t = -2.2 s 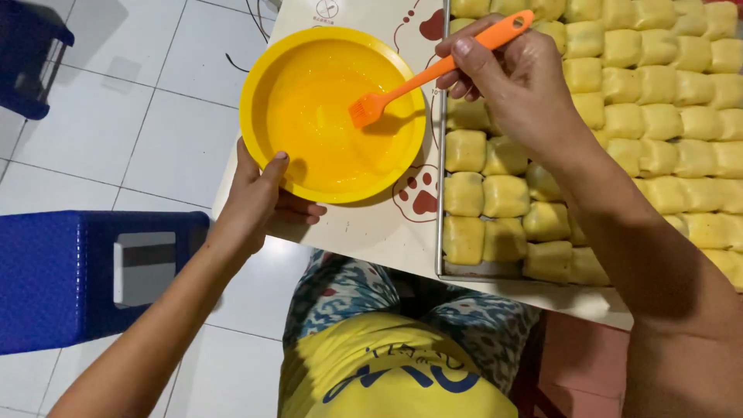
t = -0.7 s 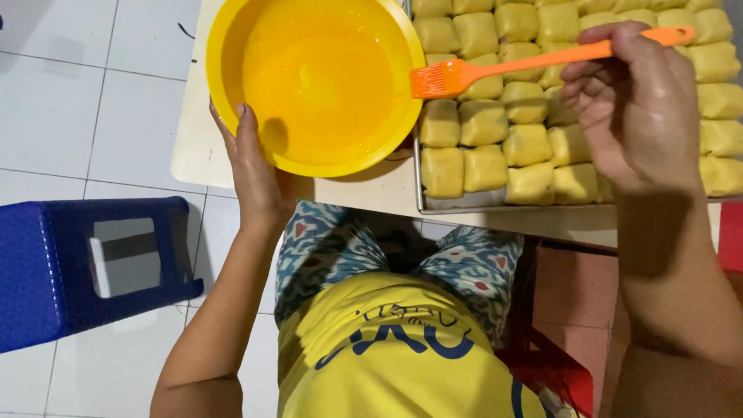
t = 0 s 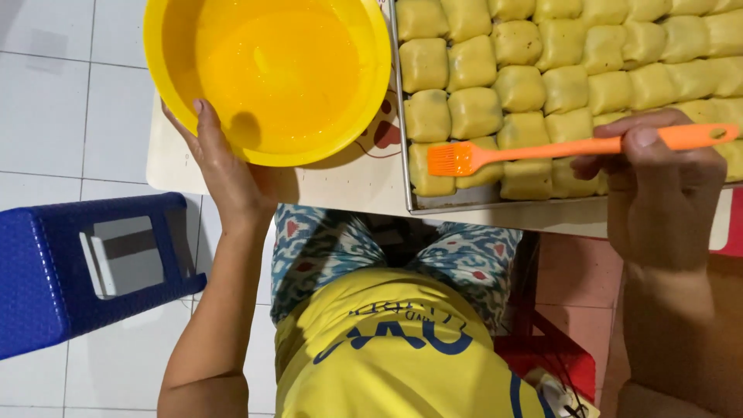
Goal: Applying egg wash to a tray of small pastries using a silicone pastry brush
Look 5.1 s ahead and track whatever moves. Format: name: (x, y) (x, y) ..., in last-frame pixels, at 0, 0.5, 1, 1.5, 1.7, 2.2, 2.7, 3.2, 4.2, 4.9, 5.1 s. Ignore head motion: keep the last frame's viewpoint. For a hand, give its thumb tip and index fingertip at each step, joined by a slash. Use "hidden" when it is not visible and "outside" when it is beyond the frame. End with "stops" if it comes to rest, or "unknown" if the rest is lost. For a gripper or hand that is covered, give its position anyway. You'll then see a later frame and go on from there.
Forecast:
yellow plastic bowl: (268, 52) (261, 39) (263, 45) (254, 32) (258, 34) stops
orange silicone pastry brush: (575, 149) (588, 151) (569, 147) (576, 147) (566, 155) (566, 177) (585, 177) (576, 155) (575, 132) (580, 93) (579, 89)
left hand: (197, 109)/(163, 93) (195, 97)/(152, 87) (186, 91)/(160, 70) (183, 87)/(156, 62) (193, 93)/(164, 65) (193, 95)/(158, 74) (195, 94)/(151, 88) stops
right hand: (638, 132)/(606, 144) (643, 132)/(614, 148) (618, 133)/(587, 139) (628, 134)/(602, 138) (606, 137)/(581, 146) (601, 164)/(582, 166) (639, 170)/(613, 172) (627, 139)/(596, 148) (637, 104)/(604, 113) (630, 68)/(597, 90) (623, 64)/(591, 94)

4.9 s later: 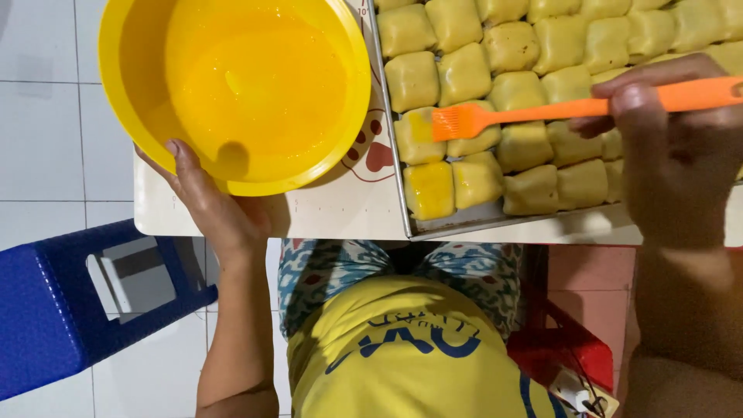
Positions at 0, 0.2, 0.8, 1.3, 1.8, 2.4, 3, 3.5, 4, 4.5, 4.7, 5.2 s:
yellow plastic bowl: (234, 70) (236, 72) (236, 73) (235, 74) (236, 76) (233, 80) (259, 128) (270, 125) (259, 78) (229, 67) (228, 64) (230, 61)
orange silicone pastry brush: (583, 108) (581, 105) (595, 94) (569, 97) (584, 34) (613, 32) (441, 142) (438, 138) (497, 44) (568, 55) (568, 61) (549, 79)
left hand: (170, 149)/(130, 140) (171, 149)/(131, 136) (168, 149)/(137, 120) (166, 149)/(134, 126) (168, 149)/(137, 122) (161, 155)/(141, 121) (179, 204)/(181, 166) (189, 195)/(186, 152) (164, 159)/(169, 122) (156, 142)/(124, 120) (156, 140)/(122, 118) (157, 133)/(128, 107)
right hand: (637, 81)/(601, 103) (629, 79)/(595, 109) (640, 67)/(606, 92) (609, 69)/(577, 104) (636, 4)/(602, 23) (689, 13)/(661, 13) (482, 140)/(441, 125) (460, 132)/(436, 121) (585, 19)/(545, 28) (619, 33)/(596, 44) (628, 45)/(597, 57) (592, 63)/(562, 89)

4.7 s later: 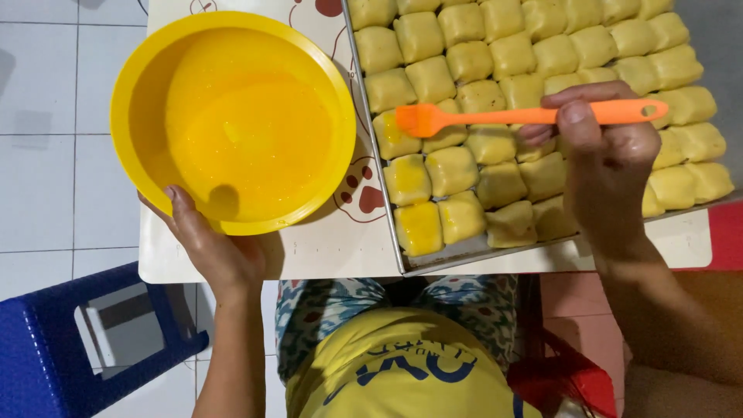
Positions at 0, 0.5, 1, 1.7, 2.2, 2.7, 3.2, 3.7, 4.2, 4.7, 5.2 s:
orange silicone pastry brush: (528, 116) (514, 131) (549, 109) (532, 101) (530, 135) (531, 132) (550, 118) (525, 172) (549, 167) (578, 159) (566, 115)
left hand: (169, 194)/(134, 173) (171, 188)/(142, 164) (172, 189)/(141, 165) (171, 193)/(138, 169) (173, 191)/(149, 161) (174, 193)/(147, 164) (173, 190)/(147, 161) (175, 195)/(148, 163) (175, 194)/(137, 176) (176, 192)/(144, 164) (173, 195)/(152, 165)
right hand: (573, 104)/(551, 112) (547, 119)/(526, 138) (586, 93)/(564, 107) (559, 84)/(548, 91) (552, 120)/(542, 127) (560, 115)/(539, 138) (585, 103)/(559, 119) (546, 156)/(530, 164) (574, 146)/(561, 154) (616, 141)/(598, 148) (619, 104)/(591, 111)

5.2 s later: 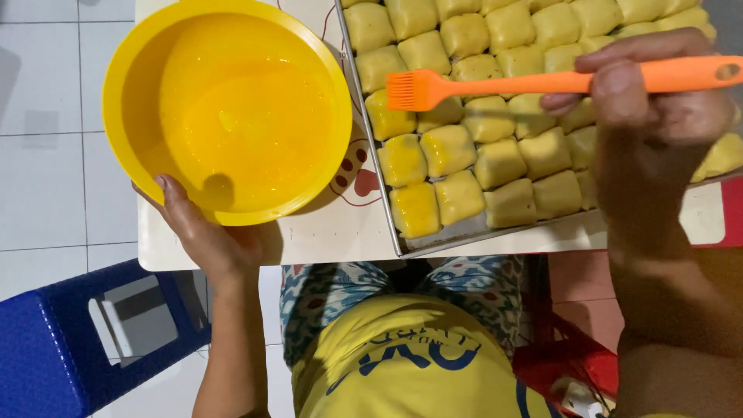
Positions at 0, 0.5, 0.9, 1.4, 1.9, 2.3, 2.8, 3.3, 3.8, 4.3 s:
yellow plastic bowl: (228, 110) (245, 126) (233, 130) (210, 119) stops
orange silicone pastry brush: (561, 82) (388, 87) (356, 103) (324, 93) stops
left hand: (162, 181)/(142, 153) (165, 196)/(167, 164) (157, 196)/(158, 161) (146, 196)/(138, 162) stops
right hand: (616, 66)/(587, 76) (412, 89)/(400, 71) (443, 131)/(444, 104) (421, 163)/(423, 137) (431, 152)/(434, 132) (425, 155)/(406, 134) (424, 148)/(409, 135) (411, 168)/(399, 148) (413, 161)/(409, 140) (421, 189)/(401, 140)

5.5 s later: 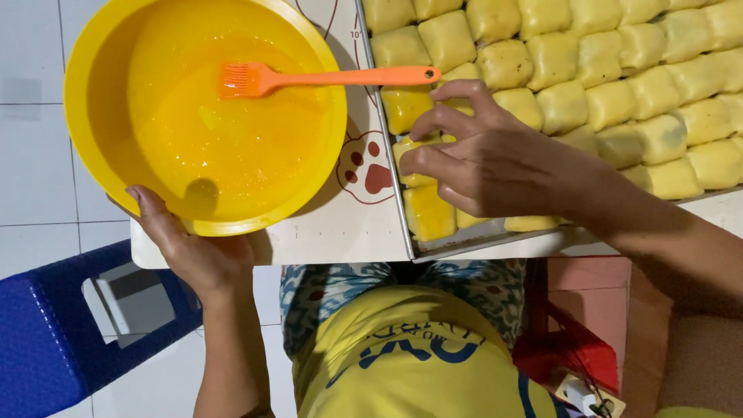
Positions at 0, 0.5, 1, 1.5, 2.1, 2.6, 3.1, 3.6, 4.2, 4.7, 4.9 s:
yellow plastic bowl: (206, 104) (207, 106) (280, 107) (265, 75) outside outside outside outside outside stops
orange silicone pastry brush: (330, 78) (332, 74) (425, 92) (461, 38) outside (518, 1) (531, 1) outside outside outside outside
left hand: (134, 196)/(128, 154) (130, 194)/(119, 151) (179, 197)/(179, 147) (158, 161)/(132, 110) outside outside outside outside outside stops
right hand: (439, 171)/(414, 165) (464, 104)/(464, 94) (472, 102)/(462, 34) (495, 37)/(451, 13) outside outside outside outside outside outside outside

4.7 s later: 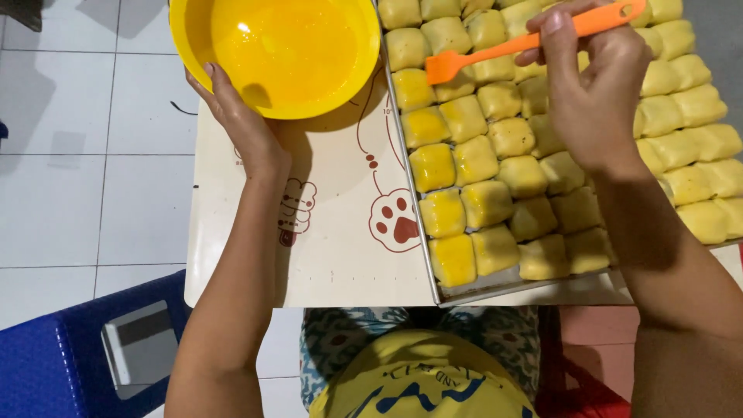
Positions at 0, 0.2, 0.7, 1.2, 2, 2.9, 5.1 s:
yellow plastic bowl: (275, 29) (277, 27) (277, 30) (287, 30) (294, 34) (265, 28) (257, 27)
orange silicone pastry brush: (531, 41) (517, 51) outside outside outside outside outside
left hand: (207, 67)/(184, 71) (208, 68)/(184, 74) (208, 66)/(184, 73) (213, 65)/(191, 66) (215, 66)/(199, 61) (191, 71)/(182, 60) (188, 66)/(173, 70)
right hand: (558, 10)/(532, 31) (537, 20)/(524, 38) outside outside outside outside outside

